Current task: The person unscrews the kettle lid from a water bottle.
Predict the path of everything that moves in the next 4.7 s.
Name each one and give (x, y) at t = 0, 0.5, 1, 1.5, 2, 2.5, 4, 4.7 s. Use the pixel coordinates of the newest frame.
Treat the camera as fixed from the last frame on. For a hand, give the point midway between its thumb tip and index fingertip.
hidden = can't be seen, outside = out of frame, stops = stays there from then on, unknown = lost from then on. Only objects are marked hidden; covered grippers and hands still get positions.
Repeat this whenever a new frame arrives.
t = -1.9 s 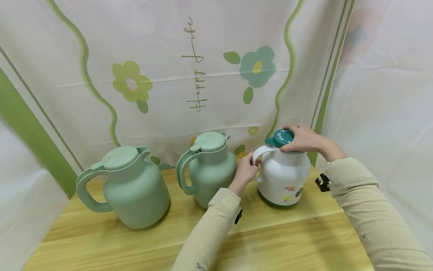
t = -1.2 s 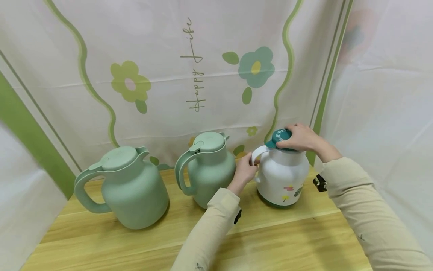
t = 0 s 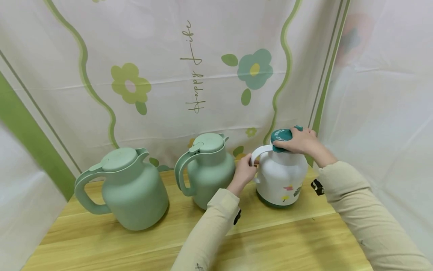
teal kettle lid with white stopper: (283, 137) (282, 137) (283, 136) (282, 136) (282, 137) (282, 139) (293, 133) (299, 133)
right hand: (285, 135) (284, 134) (288, 139) (284, 138) (283, 137) (281, 138) (295, 132) (300, 132)

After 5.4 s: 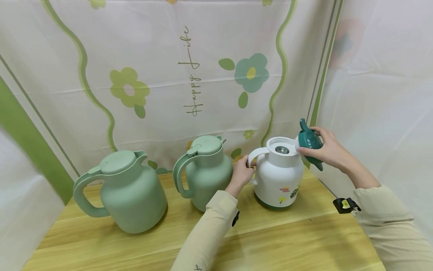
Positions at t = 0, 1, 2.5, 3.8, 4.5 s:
teal kettle lid with white stopper: (309, 143) (312, 160) (318, 179) (314, 197) (314, 203)
right hand: (307, 137) (316, 151) (322, 171) (324, 193) (321, 197)

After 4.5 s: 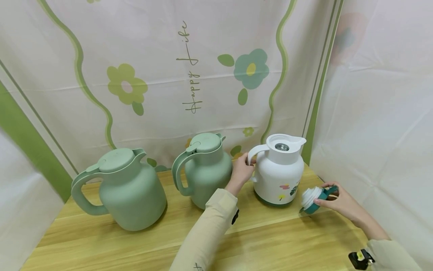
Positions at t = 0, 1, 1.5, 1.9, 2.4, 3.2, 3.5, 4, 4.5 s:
teal kettle lid with white stopper: (314, 200) (315, 203) (312, 205) (313, 210) (313, 214) (309, 215) stops
left hand: (254, 164) (254, 164) (255, 164) (255, 165) (253, 166) (248, 159) (249, 167) (211, 161) (182, 161)
right hand: (322, 195) (328, 196) (327, 206) (327, 206) (326, 211) (324, 189) (316, 175) (276, 162) (233, 149)

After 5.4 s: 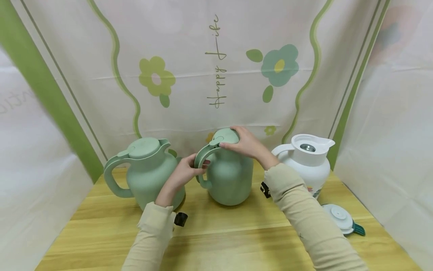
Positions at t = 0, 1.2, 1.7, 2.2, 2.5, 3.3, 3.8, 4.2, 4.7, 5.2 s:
right hand: (226, 135) (222, 136) (223, 136) (223, 136) (216, 136) stops

